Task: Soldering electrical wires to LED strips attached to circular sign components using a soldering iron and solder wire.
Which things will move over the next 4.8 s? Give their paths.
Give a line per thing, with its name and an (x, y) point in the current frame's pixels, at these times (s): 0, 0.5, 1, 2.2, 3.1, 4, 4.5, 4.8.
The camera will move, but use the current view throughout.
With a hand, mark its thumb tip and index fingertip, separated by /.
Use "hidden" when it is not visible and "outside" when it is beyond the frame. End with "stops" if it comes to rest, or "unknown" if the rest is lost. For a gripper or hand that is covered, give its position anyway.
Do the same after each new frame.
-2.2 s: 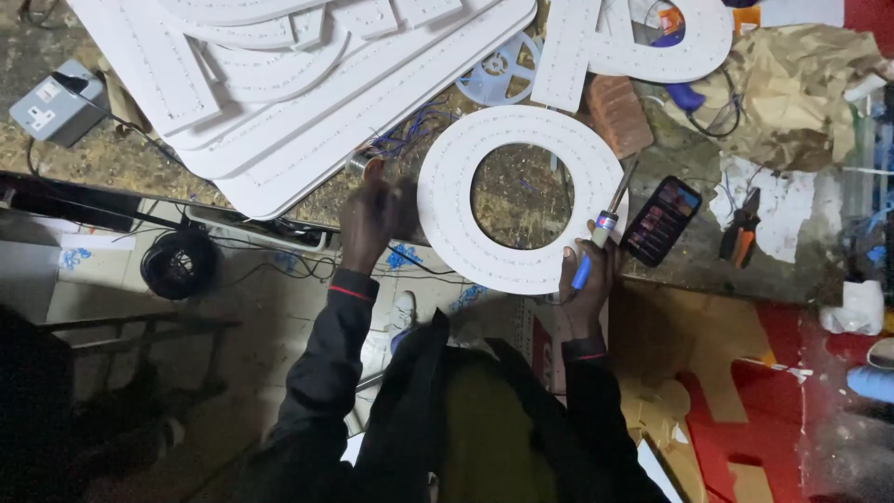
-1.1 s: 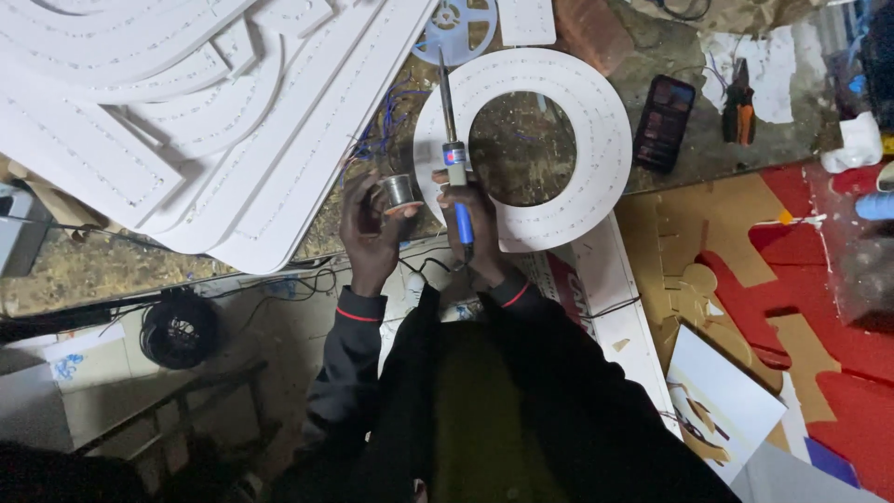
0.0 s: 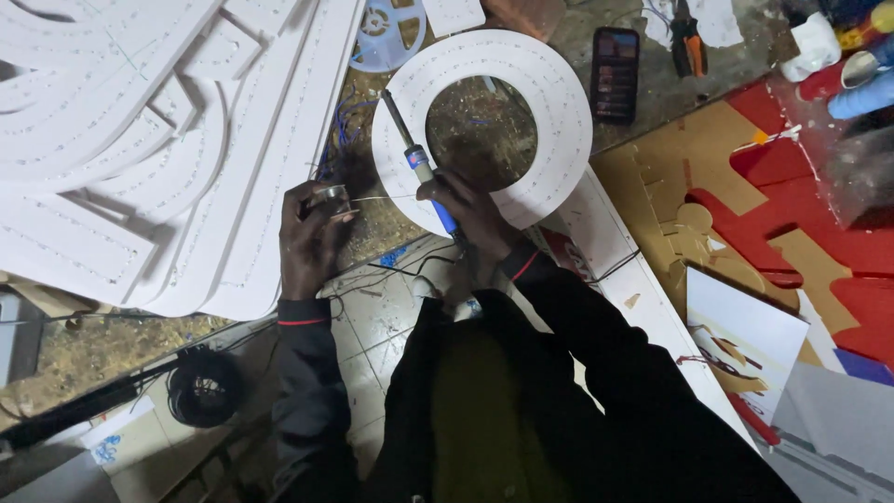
blue-handled soldering iron: (418, 161) (454, 153) (458, 159) (442, 179) (451, 184) (455, 189) (459, 187) (449, 181)
orange spool of solder wire: (337, 203) (343, 190) (345, 198) (323, 220) stops
white ring-shaped sign letter with LED strips: (482, 134) (482, 134) (482, 134) (482, 134) (484, 136) (464, 139) (466, 139) (456, 131)
left hand: (350, 213)/(345, 200) (358, 204)/(357, 190) (359, 204)/(359, 183) (417, 211)/(426, 207) (380, 188)/(377, 187) (369, 178)/(367, 176) (377, 191)/(376, 180) (380, 197)/(389, 181)
right hand: (426, 189)/(418, 187) (459, 191)/(456, 180) (467, 190)/(456, 189) (452, 217)/(441, 206) (436, 242)/(442, 215) (440, 247)/(443, 219) (451, 250)/(452, 218) (442, 237)/(443, 210)

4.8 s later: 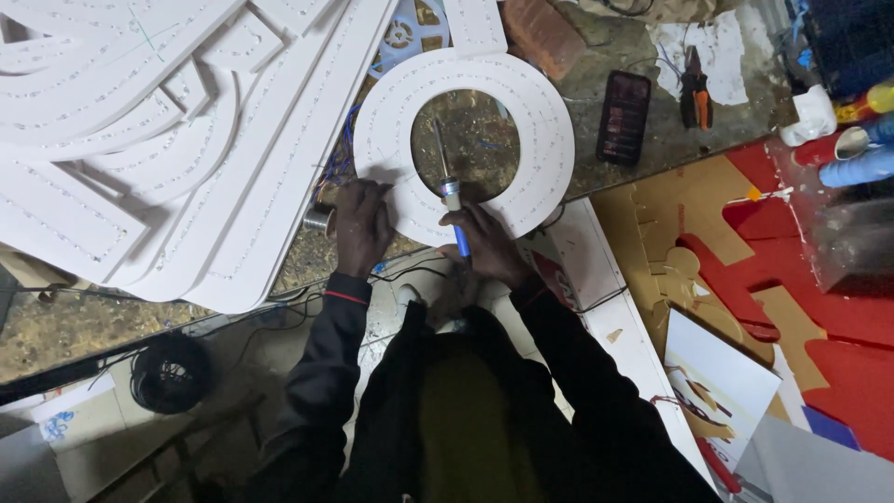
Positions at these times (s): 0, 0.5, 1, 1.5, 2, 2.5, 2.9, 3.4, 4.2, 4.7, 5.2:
blue-handled soldering iron: (451, 194) (450, 174) (470, 177) (487, 173) (516, 163) (547, 161) (542, 155) (515, 167) (526, 147) (531, 180) (534, 198)
white ring-shaped sign letter with LED strips: (464, 147) (466, 131) stops
left hand: (381, 202)/(392, 186) (391, 204)/(398, 194) (400, 208)/(403, 203) (394, 207)/(408, 198) (410, 211)/(407, 212) (409, 214)/(399, 225) (411, 213)/(409, 212) (449, 187)/(452, 175) (428, 199)/(432, 195) (408, 224)/(403, 225) (399, 226)/(393, 231)
right hand: (437, 249)/(442, 222) (433, 232)/(441, 204) (455, 218)/(458, 204) (476, 204)/(473, 200) (521, 198)/(514, 173) (600, 167)/(565, 147) (568, 169)/(558, 147) (508, 199)/(511, 178) (534, 170)/(541, 144) (566, 169)/(550, 169) (564, 187)/(549, 190)

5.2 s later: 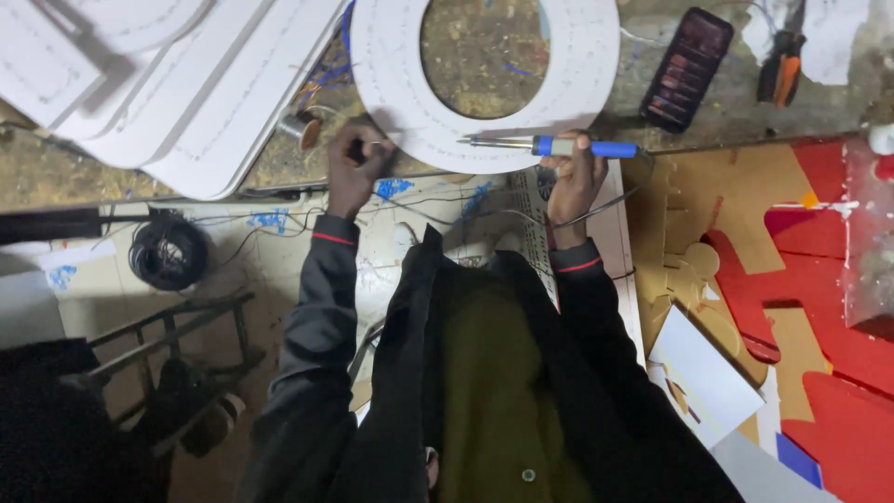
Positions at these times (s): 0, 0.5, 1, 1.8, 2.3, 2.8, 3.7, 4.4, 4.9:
blue-handled soldering iron: (543, 145) (556, 135) (627, 126) (568, 159) (559, 151) (573, 138) (569, 147) (580, 165) (557, 141)
left hand: (386, 144)/(378, 148) (387, 138)/(376, 147) (363, 125)/(352, 130) (384, 129)/(371, 134) (391, 134)/(380, 140) (394, 134)/(383, 139) (396, 135)/(385, 138) (399, 136)/(387, 139) (372, 123)/(367, 120)
right hand: (580, 139)/(563, 139) (594, 134)/(572, 130) (653, 147)/(645, 125) (608, 165)/(583, 152) (600, 150)/(572, 143) (608, 154)/(592, 132) (603, 169)/(589, 146) (617, 183)/(597, 164) (564, 183)/(573, 150)

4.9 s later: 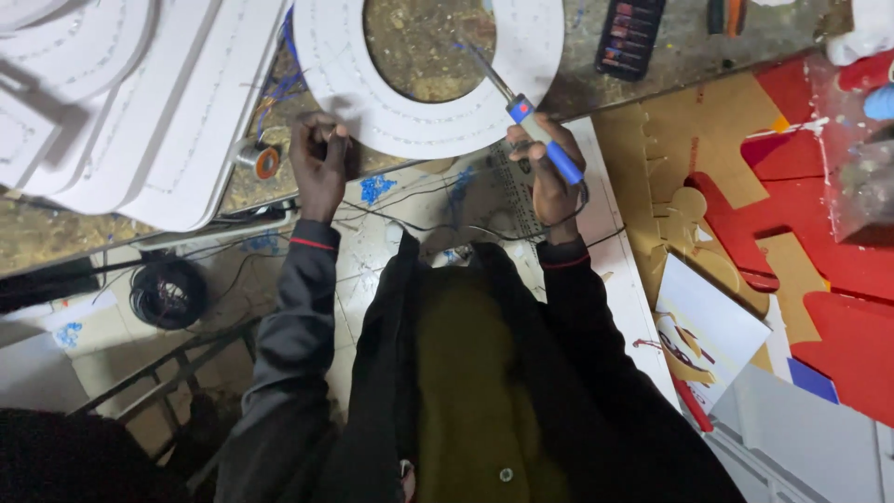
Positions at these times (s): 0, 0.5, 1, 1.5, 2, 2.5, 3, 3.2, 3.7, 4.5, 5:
blue-handled soldering iron: (521, 109) (430, 93) (441, 129) (455, 104) (407, 106) (474, 125) (502, 110) (491, 110) (460, 102) (454, 104) (497, 95)
white ring-shaped sign letter with LED strips: (429, 35) (430, 29) (421, 64) (331, 34) (381, 46) (410, 48) (454, 40) (453, 41) (448, 37) (430, 38) (435, 35)
left hand: (337, 124)/(332, 122) (365, 117)/(343, 96) (220, 38)/(306, 14) (242, 101)/(229, 84) (387, 158)/(359, 133) (337, 92)/(348, 91) (455, 135)/(447, 117) (459, 176)/(464, 181) (349, 190)/(362, 168) (352, 162)/(361, 159) (377, 137)/(388, 126)
right hand: (536, 149)/(538, 114) (415, 169)/(414, 124) (452, 192)/(431, 169) (424, 201)/(434, 152) (391, 202)/(394, 151) (468, 187)/(466, 165) (467, 169)/(486, 146) (468, 164)/(479, 143) (440, 165)/(449, 138) (453, 160)/(448, 136) (507, 143)/(498, 117)

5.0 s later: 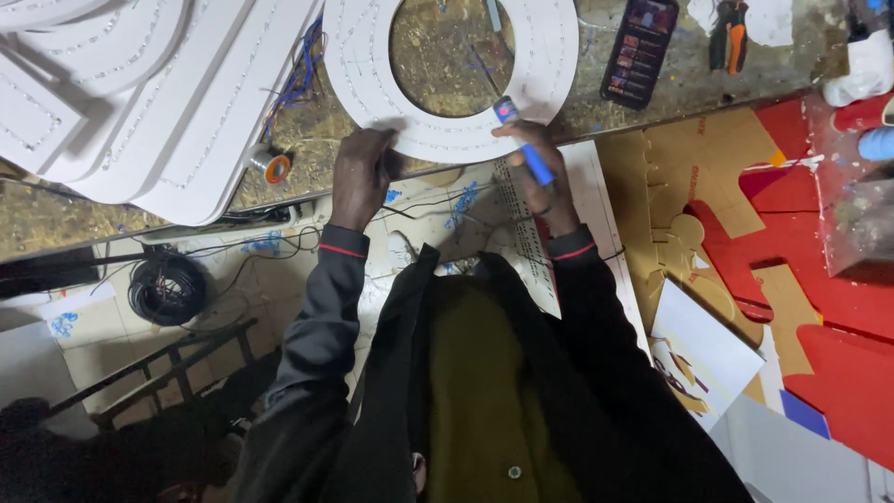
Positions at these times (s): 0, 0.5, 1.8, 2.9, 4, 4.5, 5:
blue-handled soldering iron: (506, 112) (542, 117) (550, 150) (540, 156) stops
left hand: (387, 144)/(398, 135) (415, 135)/(420, 125) (425, 136)/(426, 136) (448, 143)/(446, 148) (450, 141)/(448, 146) (451, 130)/(450, 157) (453, 141)/(448, 148)
right hand: (512, 157)/(505, 133) (580, 132)/(563, 126) (593, 144)/(563, 140) (576, 152)/(555, 152) (580, 156)/(554, 156) stops

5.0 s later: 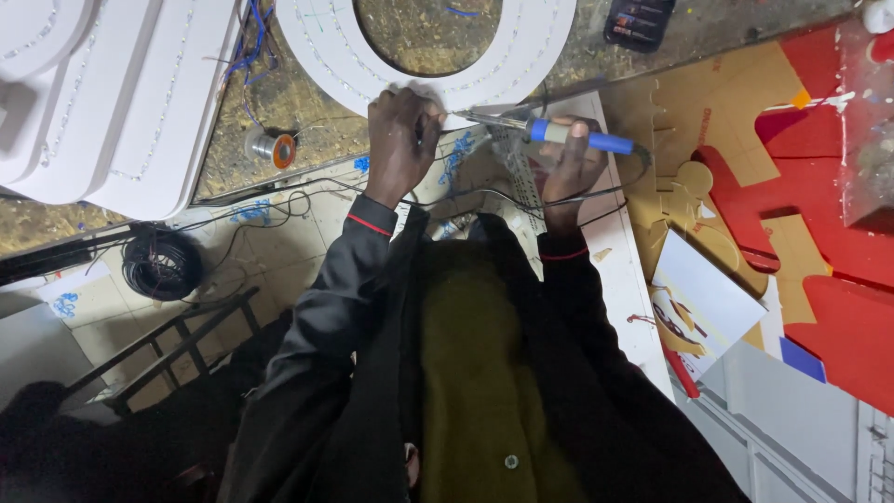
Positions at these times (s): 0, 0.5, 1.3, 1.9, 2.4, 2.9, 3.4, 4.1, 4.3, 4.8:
blue-handled soldering iron: (539, 130) (537, 131) (541, 104) (490, 84) (471, 84) (478, 87) (484, 81) (514, 110) stops
orange spool of solder wire: (274, 148) (274, 148) (274, 148) (197, 113) (133, 84) (144, 84) (119, 88) stops
short thin brown wire: (250, 98) (250, 98) (250, 98) (250, 98) (250, 98) (250, 98) (247, 55) outside outside hidden
left hand: (437, 113)/(432, 121) (433, 116)/(435, 122) (406, 121)/(404, 123) (309, 136)/(287, 126) (145, 75)/(135, 75) (138, 70)/(138, 87) (244, 42)/(244, 37) outside outside (305, 28)/(307, 27)
right hand: (584, 127)/(555, 122) (581, 127)/(551, 126) (588, 107)/(562, 100) (535, 87)/(515, 78) (513, 91)/(493, 74) (522, 95)/(501, 80) (527, 90)/(504, 74) (558, 125)/(534, 107) stops

